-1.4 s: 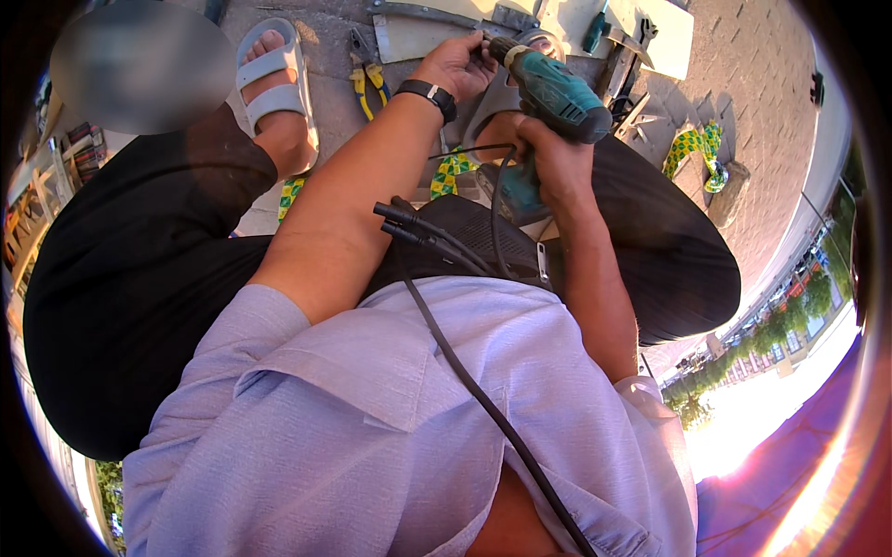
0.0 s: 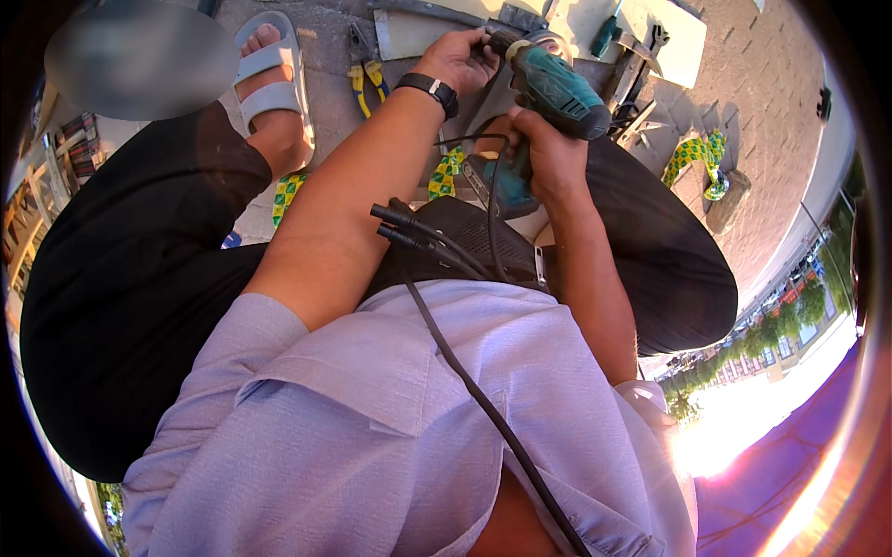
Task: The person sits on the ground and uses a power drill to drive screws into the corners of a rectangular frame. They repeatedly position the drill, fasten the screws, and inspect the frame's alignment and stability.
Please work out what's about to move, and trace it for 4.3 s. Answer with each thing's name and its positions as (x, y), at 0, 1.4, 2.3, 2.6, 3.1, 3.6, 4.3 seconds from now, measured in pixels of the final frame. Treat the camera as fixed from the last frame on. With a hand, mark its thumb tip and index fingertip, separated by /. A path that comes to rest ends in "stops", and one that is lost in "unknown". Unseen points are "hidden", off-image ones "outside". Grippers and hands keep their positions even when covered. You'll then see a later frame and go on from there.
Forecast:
teal cordless power drill: (553, 89) (551, 90) (551, 84) (537, 64) (527, 56) (546, 82) (543, 96)
left hand: (479, 28)/(486, 29) (527, 24)/(554, 44) (542, 22)/(556, 46) (533, 10)/(548, 32) (524, 0)/(545, 28) (541, 22)/(550, 39) (543, 36)/(546, 48)
right hand: (513, 112)/(519, 101) (509, 108)/(508, 111) (508, 106)/(506, 107) (500, 94)/(502, 89) (494, 87)/(496, 86) (504, 102)/(507, 93) (495, 117)/(498, 113)

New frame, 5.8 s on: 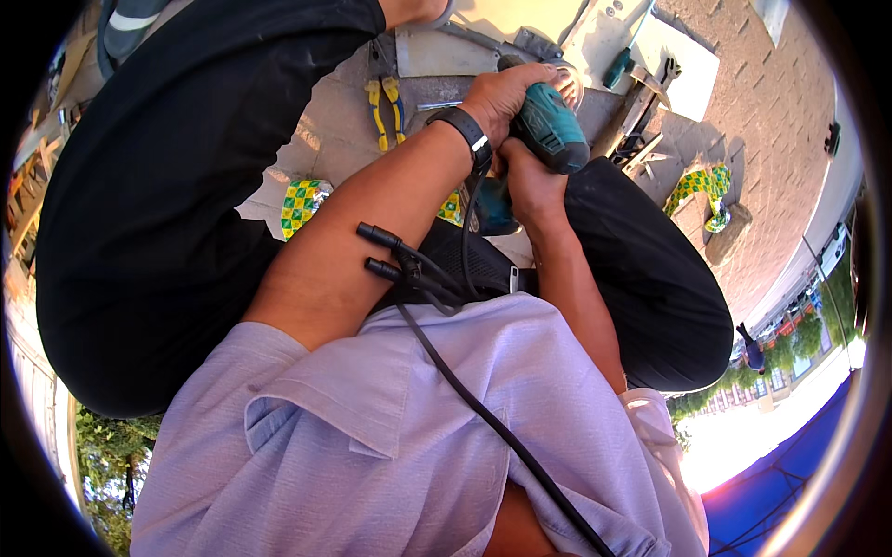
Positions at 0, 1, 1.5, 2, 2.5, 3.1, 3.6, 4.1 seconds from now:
left hand: (554, 64)/(555, 80) (547, 57)/(558, 75) (489, 45)/(512, 50) (491, 55)/(510, 60) (494, 56)/(513, 60) (500, 52)/(512, 53) stops

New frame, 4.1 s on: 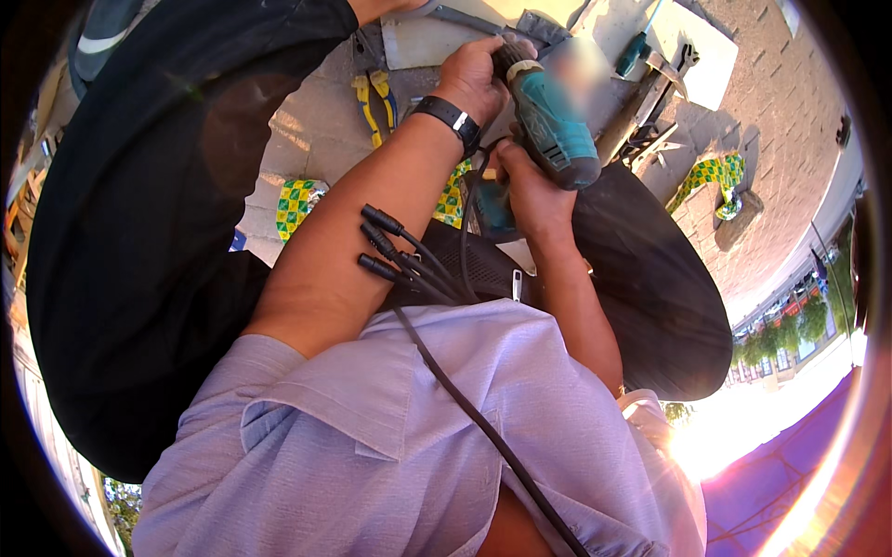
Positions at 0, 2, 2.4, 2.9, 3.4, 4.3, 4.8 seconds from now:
left hand: (498, 34)/(512, 35) (568, 65)/(564, 75) (576, 56)/(576, 70) (579, 55)/(577, 71) (580, 55)/(575, 72) (579, 57)/(574, 72) (575, 60)/(573, 72)
right hand: (502, 149)/(515, 122) (502, 131)/(516, 107) (515, 135)/(518, 117) (517, 136)/(526, 107) (514, 133)/(523, 108) (515, 126)/(516, 110) (514, 130)/(516, 110)

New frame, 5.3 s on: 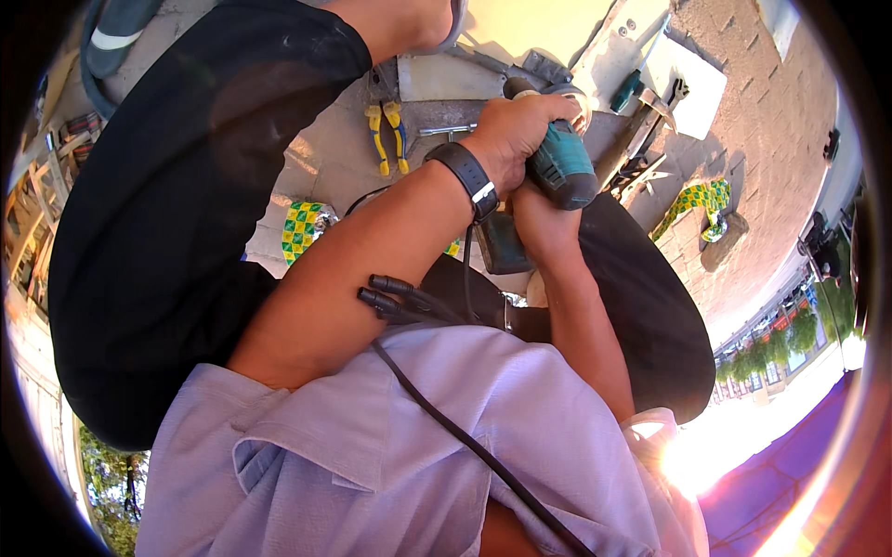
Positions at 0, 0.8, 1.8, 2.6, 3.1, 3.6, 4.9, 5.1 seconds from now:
teal cordless power drill: (557, 157) (558, 142) (549, 129) (551, 130) (551, 130) (556, 136) (533, 139) (534, 138)
left hand: (576, 105)/(571, 113) (608, 167)/(538, 97) (588, 169)/(571, 121) (586, 173)/(571, 128) (589, 172)/(573, 126) (585, 159)/(566, 119) (573, 179)/(565, 132) (572, 177)/(565, 130)
right hand: (515, 168)/(522, 142) (507, 153)/(518, 132) (498, 150)/(511, 130) (500, 156)/(514, 137) (501, 164)/(515, 145) (487, 153)/(505, 133) (490, 165)/(506, 145) (488, 167)/(506, 146)

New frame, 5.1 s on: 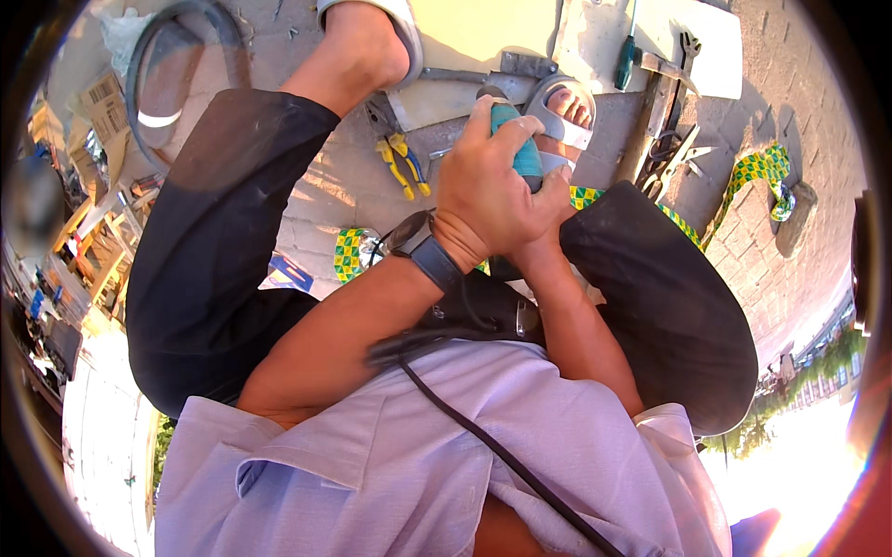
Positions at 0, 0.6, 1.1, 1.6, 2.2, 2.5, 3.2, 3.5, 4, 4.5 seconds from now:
teal cordless power drill: (516, 142) (521, 143) (520, 142) (512, 126) (522, 117) (523, 128) (504, 154) (507, 154) (504, 152) (503, 146)
left hand: (553, 174)/(533, 126) (557, 172)/(537, 128) (558, 171)/(537, 129) (546, 143)/(525, 115) (556, 138)/(530, 110) (552, 147)/(524, 118) (552, 180)/(529, 127) (557, 182)/(531, 130) (550, 183)/(531, 128) (548, 173)/(528, 121)
right hand: (484, 179)/(502, 155) (482, 178)/(498, 155) (481, 175)/(496, 154) (467, 155)/(480, 135) (480, 149)/(488, 127) (477, 163)/(492, 138) (486, 192)/(494, 177) (492, 187)/(497, 171) (488, 189)/(494, 174) (490, 183)/(494, 167)

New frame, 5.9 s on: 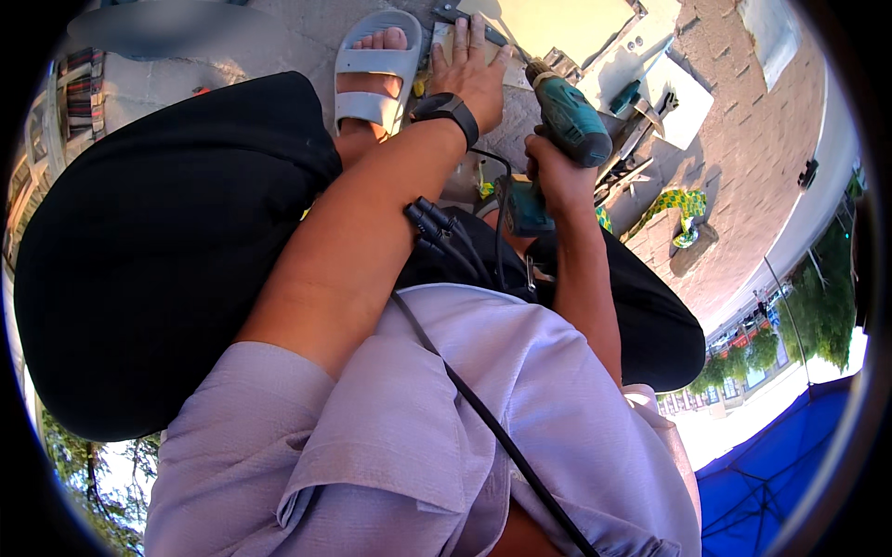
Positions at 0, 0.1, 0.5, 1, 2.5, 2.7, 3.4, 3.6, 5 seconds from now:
teal cordless power drill: (569, 117) (569, 116) (572, 116) (567, 117) (723, 231) (761, 313) (793, 323) (795, 293) (582, 98)
left hand: (485, 88)/(508, 44) (485, 88)/(508, 45) (484, 89)/(508, 45) (483, 87)/(507, 45) (472, 49)/(472, 20) (474, 43)/(467, 20) (467, 45)/(456, 44) (481, 16)/(470, 20) unknown
right hand: (529, 139)/(536, 133) (529, 140)/(535, 133) (532, 143)/(538, 136) (535, 141)/(541, 133) (684, 254)/(713, 239) (729, 319)/(744, 307) (768, 298)/(791, 286) (769, 287)/(791, 274) (618, 144)/(624, 128)

